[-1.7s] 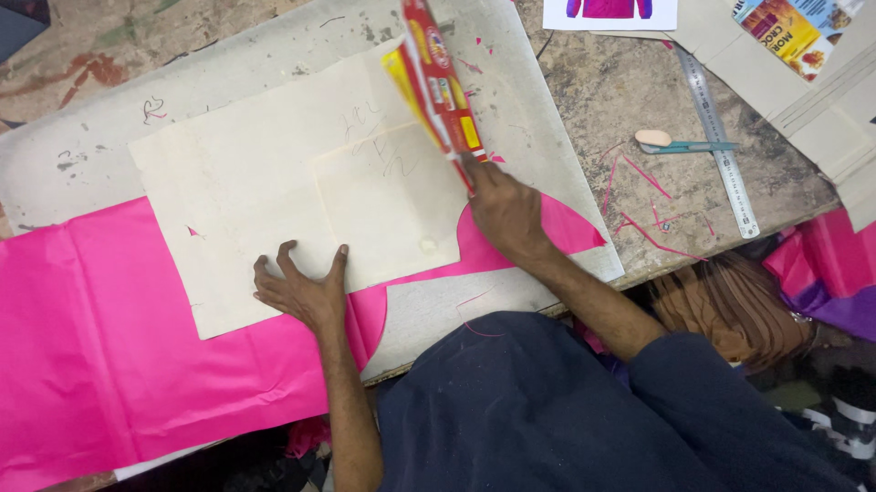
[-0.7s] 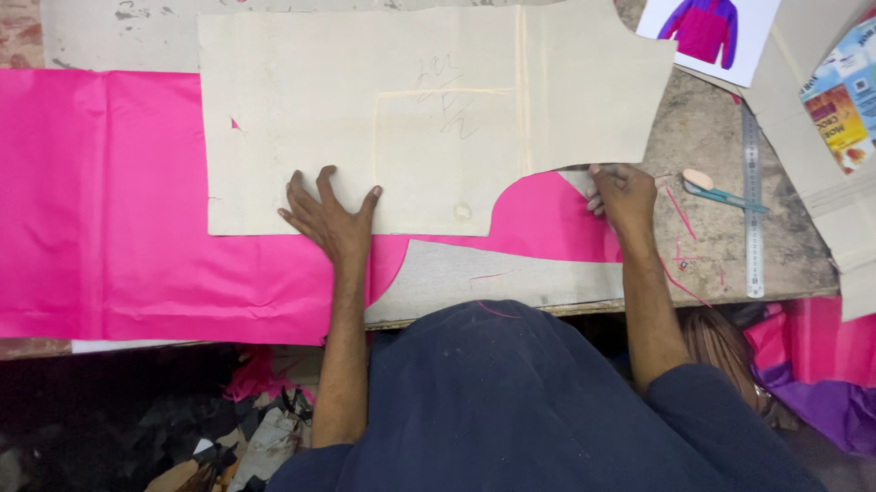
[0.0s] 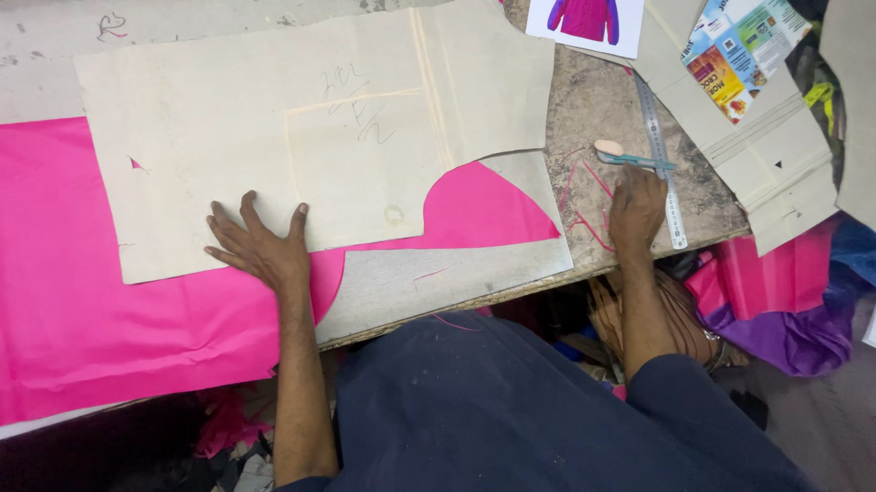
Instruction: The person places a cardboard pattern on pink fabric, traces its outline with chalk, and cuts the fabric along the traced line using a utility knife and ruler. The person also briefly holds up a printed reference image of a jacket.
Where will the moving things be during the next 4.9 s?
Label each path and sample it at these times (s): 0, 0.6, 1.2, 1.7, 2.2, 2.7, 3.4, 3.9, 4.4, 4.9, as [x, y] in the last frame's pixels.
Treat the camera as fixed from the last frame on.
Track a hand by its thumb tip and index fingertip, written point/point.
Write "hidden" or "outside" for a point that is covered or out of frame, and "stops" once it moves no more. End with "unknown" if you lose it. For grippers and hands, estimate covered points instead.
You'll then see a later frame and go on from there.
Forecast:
teal utility knife: [637, 161] [637, 161] [637, 161] [637, 161] [637, 161] [637, 161] [624, 180] [631, 169] [482, 193] [334, 222]
left hand: [306, 211]/[247, 196] [305, 210]/[248, 196] [308, 210]/[250, 195] [309, 210]/[251, 195] [308, 210]/[249, 194] [305, 211]/[287, 195] [299, 231]/[297, 198] [300, 235]/[304, 197] [310, 258]/[303, 196] [313, 252]/[305, 193]
right hand: [621, 185]/[626, 166] [622, 181]/[622, 170] [625, 185]/[622, 173] [625, 186]/[622, 173] [625, 186]/[623, 173] [631, 182]/[628, 163] [638, 193]/[617, 181] [634, 183]/[641, 164] [487, 202]/[465, 187] [342, 226]/[315, 225]

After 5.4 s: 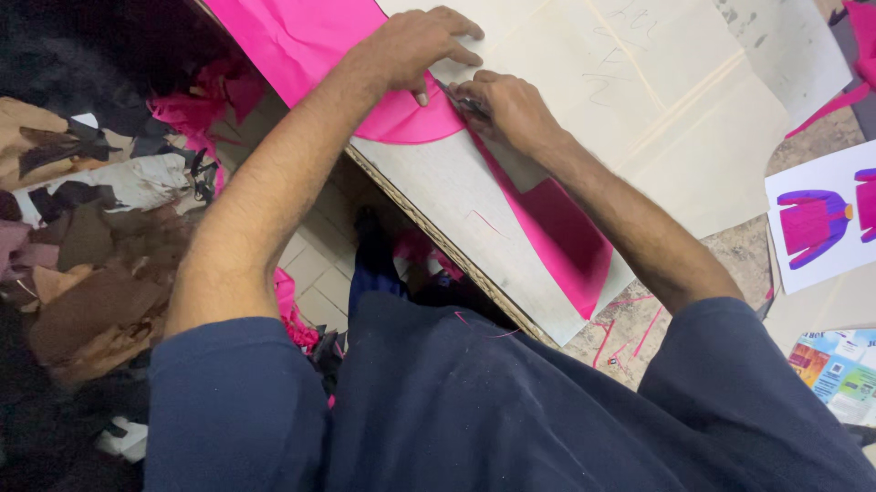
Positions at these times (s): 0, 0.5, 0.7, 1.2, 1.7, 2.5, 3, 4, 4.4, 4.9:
teal utility knife: [465, 102] [560, 244] [573, 267] [543, 297] [480, 225] [480, 231] [532, 272] [532, 217] [528, 221] [518, 211]
large pink fabric sheet: [294, 38] [294, 38] [294, 38] [294, 38] outside outside outside outside stops
left hand: [423, 103]/[478, 61] [422, 101]/[480, 60] [420, 98]/[479, 57] [424, 127]/[453, 88] [394, 123]/[406, 112] [409, 168]/[426, 130] [458, 164]/[477, 149] [565, 187]/[598, 233] [559, 204]/[565, 244] [556, 226]/[564, 238]
right hand: [469, 117]/[455, 91] [568, 255]/[548, 231] [588, 286]/[569, 259] [536, 306]/[545, 280] [471, 230]/[486, 214] [471, 236]/[488, 225] [523, 277]/[539, 267] [554, 210]/[573, 224] [549, 217]/[561, 230] [539, 207]/[556, 223]

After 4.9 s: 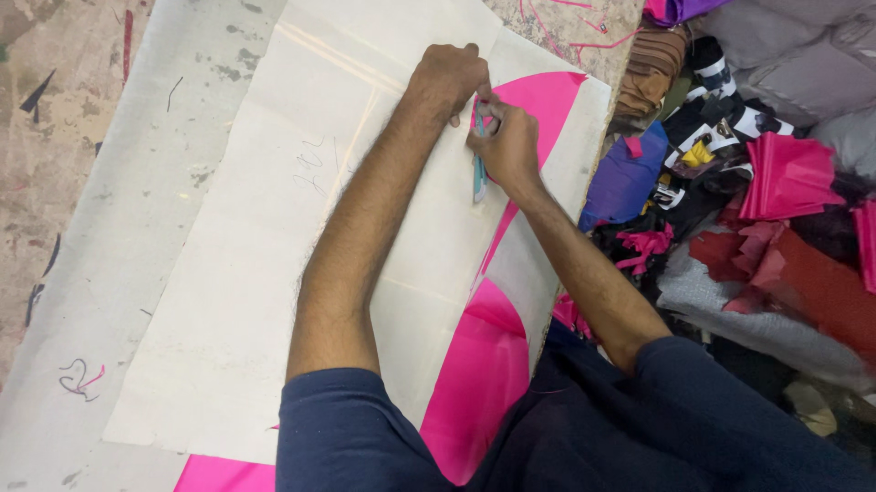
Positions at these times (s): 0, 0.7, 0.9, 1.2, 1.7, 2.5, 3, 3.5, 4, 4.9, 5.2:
large cream cardboard pattern: [294, 212] [294, 212] [294, 212] [294, 212] [294, 212] [294, 212] [294, 212] [341, 195] [357, 206] [7, 283] [73, 413]
teal utility knife: [479, 153] [512, 193] [554, 210] [568, 188] [589, 157] [493, 161] [497, 135] [485, 301] [481, 320] [483, 325] [484, 328]
large pink fabric sheet: [233, 477] [233, 477] [233, 477] [233, 477] outside outside outside stops
curved pink fabric offcut: [537, 107] [537, 107] [542, 121] [571, 153] hidden hidden hidden hidden hidden hidden hidden
left hand: [471, 109]/[478, 96] [466, 112]/[459, 98] [467, 103]/[456, 94] [440, 94]/[484, 50] [499, 285]/[485, 277] [445, 314]/[426, 318] [442, 325]/[379, 362] [348, 406]/[285, 461] [324, 435]/[283, 457] outside outside
right hand: [473, 136]/[481, 112] [523, 209]/[502, 187] [557, 218]/[530, 201] [571, 152]/[555, 151] [587, 159]/[572, 152] [495, 180]/[479, 160] [489, 155]/[482, 129] [496, 298]/[474, 293] [498, 306]/[468, 307] [500, 310]/[468, 312] [502, 315]/[469, 315]

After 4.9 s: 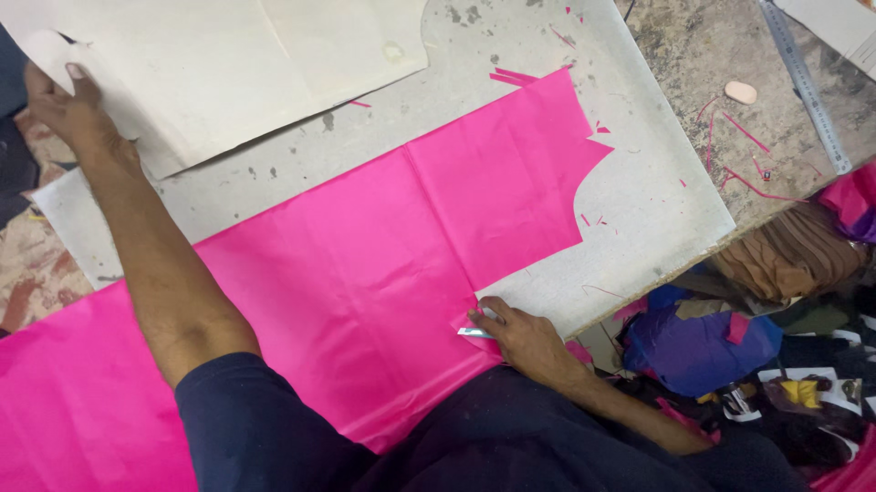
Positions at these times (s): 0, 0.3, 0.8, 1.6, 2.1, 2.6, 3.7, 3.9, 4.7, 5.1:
large cream cardboard pattern: [239, 55] [207, 142] stops
teal utility knife: [478, 332] [476, 334] [784, 169] outside outside [633, 387] [546, 378] [543, 378] [531, 387] [536, 390]
long steel ruler: [799, 75] [799, 75] [799, 75] [828, 106] [838, 226] [514, 229] [438, 231] [437, 232] [437, 238] [440, 239]
large pink fabric sheet: [287, 321] [287, 321] [316, 285] [257, 375] [244, 351] [239, 358] [214, 367] stops
left hand: [71, 36]/[24, 9] [189, 78]/[174, 51] [459, 327]/[459, 310] [519, 330]/[481, 308] [454, 286]/[437, 280] [449, 290]/[433, 280] [450, 297]/[435, 251] [449, 297]/[439, 254] stops
right hand: [500, 333]/[475, 313] [498, 336]/[474, 315] [780, 177]/[787, 154] [871, 185]/[873, 180] outside [607, 399]/[606, 397] [520, 380]/[519, 379] [518, 381]/[516, 381] [506, 394]/[508, 391] [513, 395]/[514, 392]

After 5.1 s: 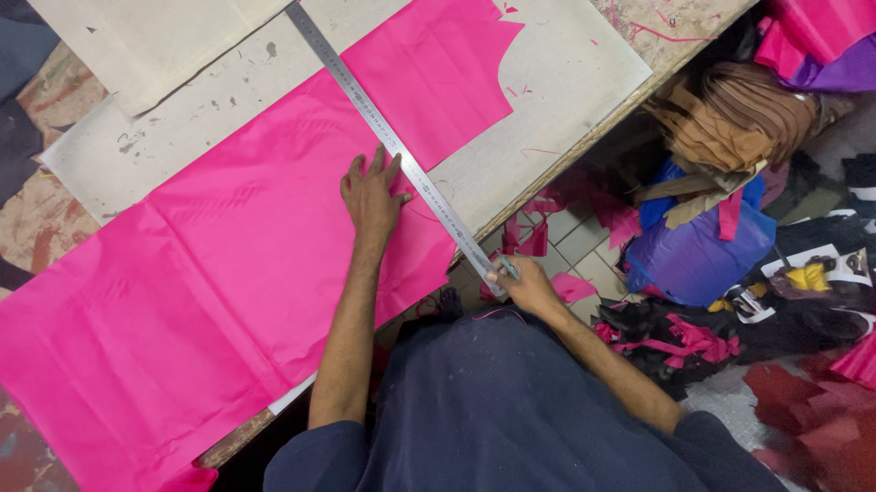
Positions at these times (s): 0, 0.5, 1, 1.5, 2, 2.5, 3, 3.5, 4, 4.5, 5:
teal utility knife: [509, 268] [511, 264] [421, 128] [357, 65] [358, 70] [423, 153] [475, 202] [529, 245] [597, 174] stops
long steel ruler: [396, 148] [396, 148] [403, 148] [407, 149] [409, 147] [410, 147] [412, 148] [417, 124] [507, 63] [498, 67] [495, 69]
left hand: [410, 202]/[397, 156] [414, 202]/[397, 158] [394, 135]/[352, 77] [407, 157]/[355, 73] [411, 160]/[359, 74] [413, 162]/[358, 76] [407, 157]/[357, 72] [410, 119]/[351, 49] [478, 47]/[453, 0] [476, 49]/outside [472, 54]/outside
right hand: [488, 276]/[491, 276] [497, 267]/[501, 264] [424, 136]/[422, 115] [351, 70]/[342, 45] [349, 72]/[346, 54] [415, 153]/[409, 133] [479, 215]/[476, 196] [513, 255]/[514, 259] [582, 185]/[581, 186] stops

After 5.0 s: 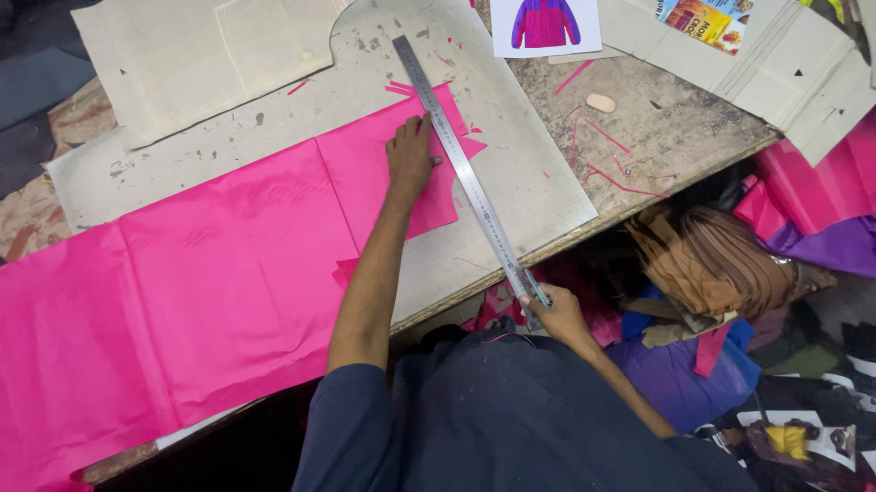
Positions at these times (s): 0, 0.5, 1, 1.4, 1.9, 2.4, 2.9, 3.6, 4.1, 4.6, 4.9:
teal utility knife: [538, 290] [539, 300] [543, 300] [546, 306] [547, 304] [553, 300] [528, 220] [460, 106] [483, 162] [527, 239] [568, 284]
long steel ruler: [465, 175] [467, 176] [470, 174] [473, 171] [475, 169] [475, 173] [477, 174] [478, 176] [477, 174] [472, 164] [484, 168]
left hand: [443, 159]/[429, 107] [442, 170]/[430, 122] [446, 173]/[434, 123] [447, 176]/[437, 125] [446, 175]/[439, 123] [459, 172]/[438, 125] [464, 169]/[441, 126] [470, 176]/[441, 109] [468, 177]/[437, 109] [454, 178]/[432, 117] [401, 186]/[384, 154]
right hand: [524, 298]/[524, 298] [525, 305]/[528, 310] [529, 306]/[531, 308] [530, 311]/[534, 308] [531, 309]/[535, 306] [540, 304]/[545, 298] [526, 225]/[529, 213] [455, 113]/[454, 95] [481, 169]/[475, 147] [520, 246]/[536, 231] [548, 293]/[553, 290]

